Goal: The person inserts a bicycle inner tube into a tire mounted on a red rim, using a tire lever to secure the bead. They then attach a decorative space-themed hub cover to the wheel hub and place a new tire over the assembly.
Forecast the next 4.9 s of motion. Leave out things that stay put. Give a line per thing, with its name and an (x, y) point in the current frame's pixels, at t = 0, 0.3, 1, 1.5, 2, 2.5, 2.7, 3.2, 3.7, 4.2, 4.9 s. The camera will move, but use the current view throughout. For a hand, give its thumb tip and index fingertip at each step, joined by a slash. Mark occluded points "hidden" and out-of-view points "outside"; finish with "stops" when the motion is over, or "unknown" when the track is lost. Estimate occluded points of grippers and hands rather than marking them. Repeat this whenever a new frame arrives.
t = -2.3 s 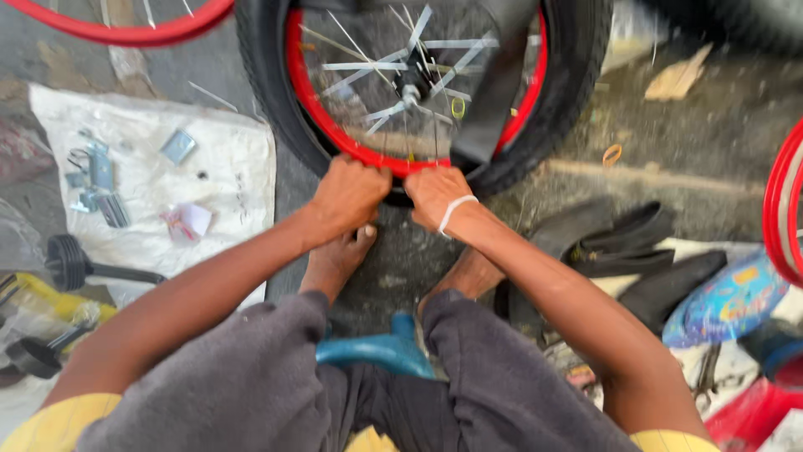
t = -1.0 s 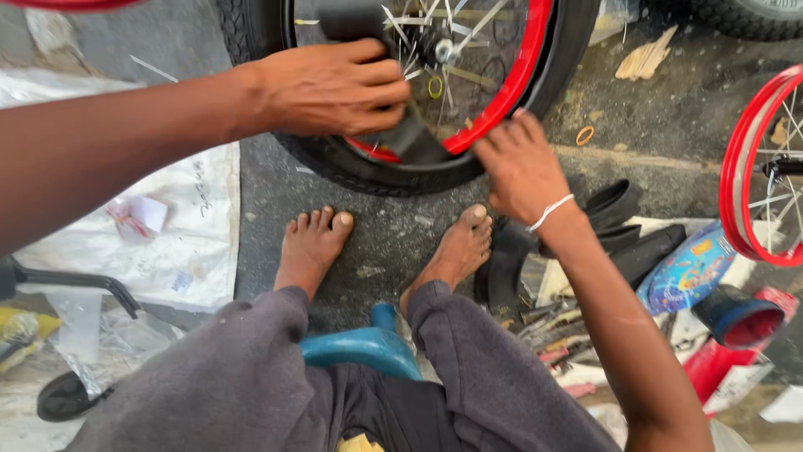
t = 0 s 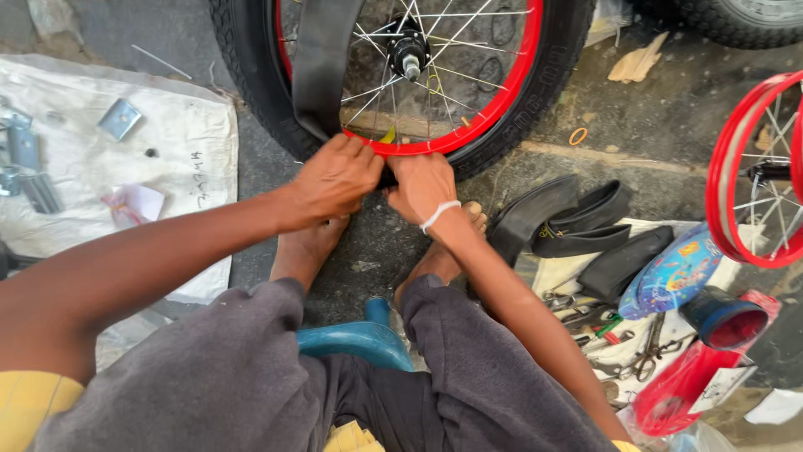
red-rimmed wheel with black tire: (406, 45) (421, 54) (400, 62) (401, 56) (406, 52) (400, 61) (403, 60) (408, 64) (402, 64) (396, 61) (416, 71)
black inner tube: (321, 69) (356, 85) (321, 118) (304, 93) (338, 129) (376, 155) (379, 171) (383, 179) hidden hidden hidden
left hand: (352, 186)/(360, 171) (428, 205)/(453, 166) (360, 204)/(367, 134) (356, 192)/(368, 170) (438, 201)/(451, 150) (344, 185)/(351, 125) (340, 183)/(354, 155) (347, 187)/(351, 170) (345, 191)/(349, 175) (344, 189)/(343, 175) (265, 51)/(223, 8)
right hand: (393, 194)/(401, 180) (473, 188)/(473, 171) (419, 202)/(424, 148) (452, 195)/(430, 166) (447, 137)/(451, 116) (402, 213)/(407, 144) (400, 211)/(395, 161) (408, 203)/(410, 174) (414, 198)/(409, 184) (416, 205)/(415, 182) (539, 197)/(548, 189)

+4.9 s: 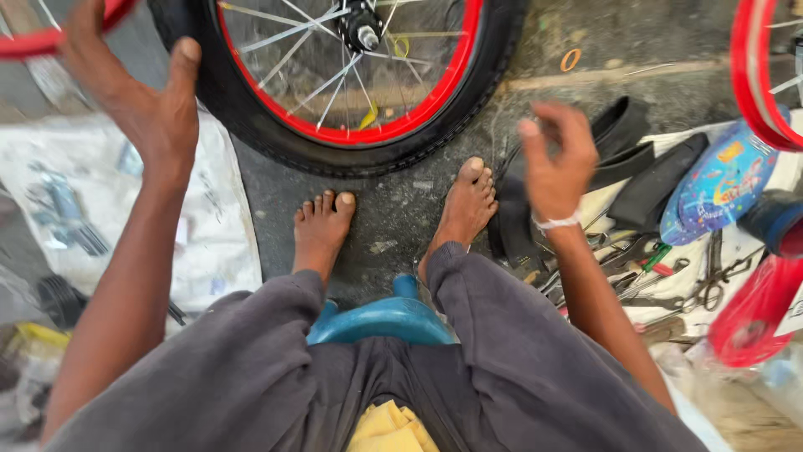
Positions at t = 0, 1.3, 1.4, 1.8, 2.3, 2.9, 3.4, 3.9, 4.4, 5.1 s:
red-rimmed wheel with black tire: (354, 23) (409, 45) (387, 44) (379, 12) (372, 26) outside outside (367, 12) (376, 13) (374, 10)
metal tire lever: hidden hidden (739, 256) (442, 187) (382, 142) (329, 14) (327, 5) (311, 114) (416, 142) (402, 210)
left hand: (185, 51)/(124, 19) (306, 122)/(271, 90) (262, 70)/(205, 55) (210, 7)/outside (216, 9)/outside (258, 11)/outside (258, 22)/outside (237, 19)/outside (242, 32)/outside (247, 30)/outside
right hand: (528, 127)/(538, 116) (713, 265)/(736, 258) (738, 260)/(766, 252) (457, 208)/(470, 188) (399, 156)/(401, 133) (349, 58)/(352, 49) outside/(310, 30) (341, 164)/(323, 124) (426, 150)/(431, 142) (383, 232)/(389, 235)

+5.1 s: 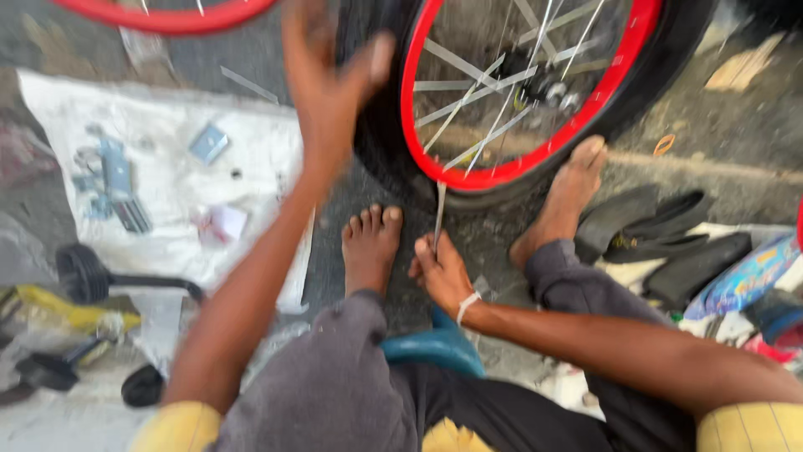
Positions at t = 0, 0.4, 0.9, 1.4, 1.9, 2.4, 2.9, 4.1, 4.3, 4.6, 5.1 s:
red-rimmed wheel with black tire: (527, 73) (511, 70) (510, 79) (520, 71) (515, 87) (511, 92) (524, 86) (523, 89) (515, 99) (515, 97) (514, 84)
metal tire lever: (438, 229) (443, 283) (471, 187) (468, 196) (411, 236) (472, 185) (430, 221) (374, 267) (444, 300) (466, 263) (481, 174)
left hand: (407, 55)/(347, 1) (370, 105)/(352, 62) (393, 146)/(360, 113) (395, 131)/(370, 101) (396, 140)/(381, 92) (396, 111)/(347, 68) (407, 152)/(388, 123) (400, 117)/(354, 74) (388, 88)/(373, 31) (393, 113)/(341, 92) (400, 134)/(384, 119)
right hand: (418, 246)/(418, 249) (453, 297)/(460, 279) (481, 199)/(473, 185) (472, 213)/(481, 216) (389, 237)/(393, 240) (484, 208)/(480, 185) (427, 245)/(432, 249) (365, 287)/(371, 268) (460, 326)/(457, 301) (487, 288)/(490, 268) (497, 203)/(501, 182)

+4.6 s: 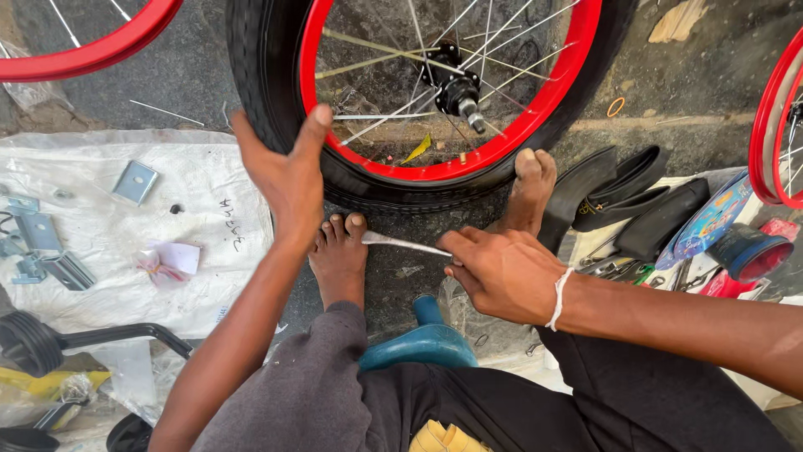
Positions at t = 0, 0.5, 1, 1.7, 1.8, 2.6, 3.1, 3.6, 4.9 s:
metal tire lever: (429, 250) (427, 154) (401, 195) (419, 159) (409, 161) (423, 180) (420, 164) (389, 232) (419, 146)
left hand: (323, 109)/(265, 94) (336, 129)/(318, 116) (343, 142)/(330, 123) (349, 146)/(338, 137) (345, 145)/(336, 131) (356, 169)/(332, 148) (360, 173)/(342, 147) (370, 171)/(360, 153) (352, 150)/(342, 136)
right hand: (454, 272)/(453, 251) (449, 185)/(449, 162) (404, 219)/(411, 218) (431, 180)/(427, 172) (424, 176)/(431, 182) (460, 215)/(449, 185) (446, 175)/(420, 157) (378, 251)/(389, 248) (443, 158)/(426, 141)

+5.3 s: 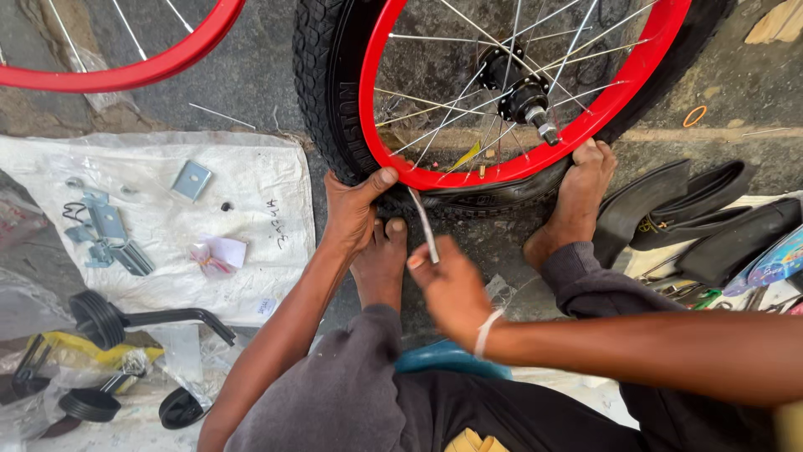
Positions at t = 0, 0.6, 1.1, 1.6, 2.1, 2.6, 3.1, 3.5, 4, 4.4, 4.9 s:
red-rimmed wheel with black tire: (512, 78) (522, 75) (526, 77) (516, 61) (521, 77) (507, 80) (484, 77) (491, 66) (505, 66) (473, 91) (483, 80)
metal tire lever: (428, 236) (508, 185) (497, 190) (453, 234) (453, 267) (433, 319) (433, 319) (433, 319) (450, 273) (464, 186) (443, 191)
left hand: (396, 168)/(386, 149) (393, 181)/(371, 187) (400, 176)/(365, 173) (395, 182)/(382, 158) (397, 172)/(371, 135) (369, 178)/(348, 129) (357, 142)/(325, 98) (335, 135)/(326, 89) (341, 128)/(349, 79) (266, 157)/(371, 85) (329, 162)/(389, 119)
right hand: (418, 254)/(428, 250) (547, 210)/(523, 174) (514, 199)/(523, 187) (437, 265)/(440, 266) (469, 288)/(468, 270) (413, 169)/(405, 146) (399, 128)/(406, 118) (381, 159)/(366, 123) (469, 285)/(461, 269) (473, 232)/(482, 211) (431, 234)/(432, 206)

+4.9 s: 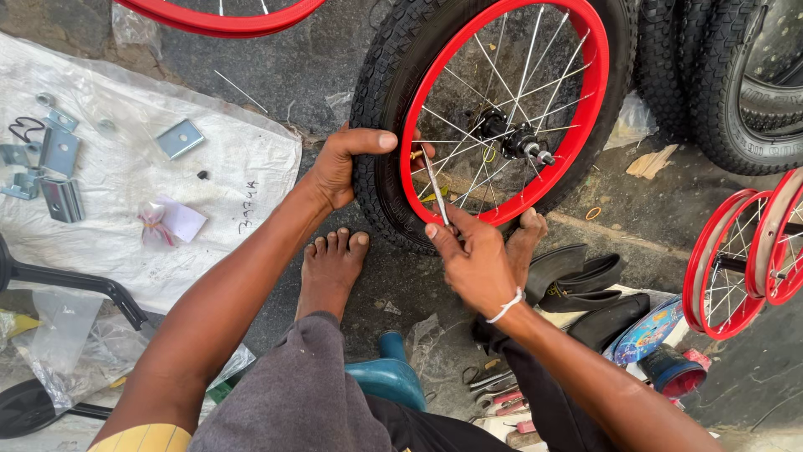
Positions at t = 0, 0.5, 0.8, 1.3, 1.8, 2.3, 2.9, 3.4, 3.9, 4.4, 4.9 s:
red-rimmed wheel with black tire: (502, 121) (503, 123) (501, 127) (493, 139) (444, 96) (503, 117) (484, 80) (512, 107) (552, 113) stops
metal tire lever: (440, 203) (438, 205) (407, 282) (423, 283) (413, 248) stops
blue space-themed hub cover: (646, 331) (646, 331) (646, 331) (646, 331) (646, 331) (629, 311) (634, 296) (693, 357) (556, 188) (565, 180) (555, 159)
left hand: (387, 145)/(420, 139) (404, 140)/(394, 114) (413, 136)/(378, 126) (424, 162)/(402, 132) (425, 150)/(383, 107) (426, 116)/(418, 111) (369, 90)/(390, 109) (420, 84)/(425, 101) (547, 172)/(544, 158) (545, 195)/(546, 173) (521, 232)/(544, 213)
right hand: (431, 229)/(429, 214) (431, 228)/(430, 217) (415, 304)/(425, 303) (421, 316)/(425, 295) outside/(802, 371) (612, 325)/(617, 329) (643, 303)/(644, 304) (678, 371)/(690, 374) (603, 240)/(604, 224) (602, 225)/(601, 219) (575, 191)/(574, 182)

